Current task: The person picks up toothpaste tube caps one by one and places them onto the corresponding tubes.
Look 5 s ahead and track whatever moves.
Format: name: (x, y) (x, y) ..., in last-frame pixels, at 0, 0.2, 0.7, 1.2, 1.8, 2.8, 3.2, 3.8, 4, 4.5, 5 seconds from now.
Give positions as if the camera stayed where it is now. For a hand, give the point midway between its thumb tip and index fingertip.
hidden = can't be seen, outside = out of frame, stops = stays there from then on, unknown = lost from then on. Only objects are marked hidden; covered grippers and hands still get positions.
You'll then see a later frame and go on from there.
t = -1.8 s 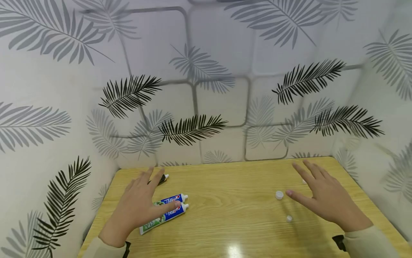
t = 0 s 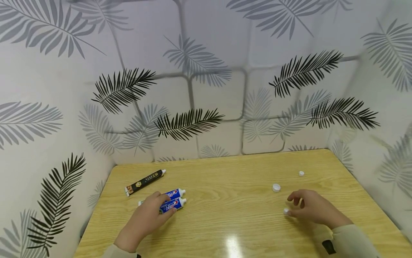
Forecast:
small white toothpaste cap: (286, 211) (286, 211) (286, 211) (286, 210) (284, 210) (281, 201) (280, 205) stops
right hand: (280, 202) (281, 204) (280, 205) (278, 205) (277, 206) (274, 198) (274, 201) (272, 200) stops

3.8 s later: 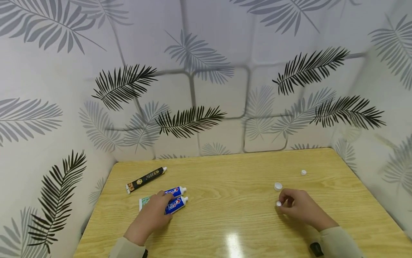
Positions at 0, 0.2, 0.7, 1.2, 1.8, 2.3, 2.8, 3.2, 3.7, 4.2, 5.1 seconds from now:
blue and green toothpaste tube: (168, 209) (168, 209) (168, 209) (168, 209) (168, 209) (169, 210) (175, 209) (182, 207) (192, 206) (203, 206) (207, 210)
small white toothpaste cap: (279, 204) (279, 203) (279, 203) (279, 203) (279, 205) (279, 205) (272, 201) (262, 199) (247, 195) (237, 197) (234, 202)
left hand: (178, 201) (178, 201) (179, 201) (179, 200) (179, 201) (178, 201) (184, 200) (191, 198) (201, 198) (212, 198) (216, 202)
right hand: (274, 199) (272, 198) (272, 199) (272, 198) (272, 201) (272, 201) (266, 196) (257, 195) (243, 192) (236, 193) (232, 196)

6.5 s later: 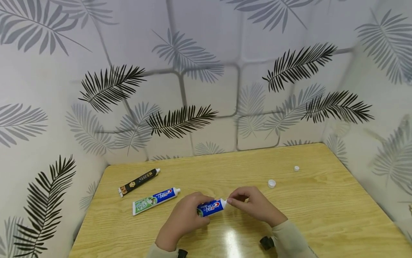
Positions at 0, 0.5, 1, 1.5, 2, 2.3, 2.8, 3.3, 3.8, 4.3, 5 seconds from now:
small white toothpaste cap: (227, 201) (227, 200) (228, 199) (228, 198) (228, 197) (228, 195) (228, 193) (229, 193) stops
left hand: (214, 203) (213, 202) (213, 201) (213, 201) (212, 200) (213, 199) (213, 197) (214, 196) stops
right hand: (226, 195) (226, 192) (227, 194) (227, 193) (227, 192) (227, 191) (227, 188) (228, 188) stops

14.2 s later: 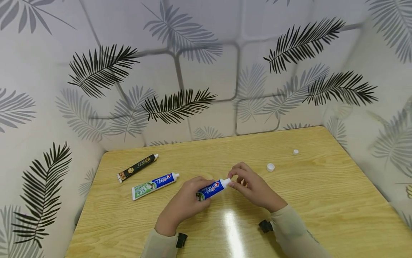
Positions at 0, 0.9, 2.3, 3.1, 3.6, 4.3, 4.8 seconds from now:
blue and green toothpaste tube: (205, 192) (201, 202) (204, 205) stops
small white toothpaste cap: (227, 181) (224, 193) (228, 199) stops
left hand: (215, 185) (211, 195) (213, 197) (200, 186) (185, 179) (170, 173) (161, 169)
right hand: (227, 177) (224, 189) (228, 194) (235, 181) (245, 176) (258, 168) (264, 164)

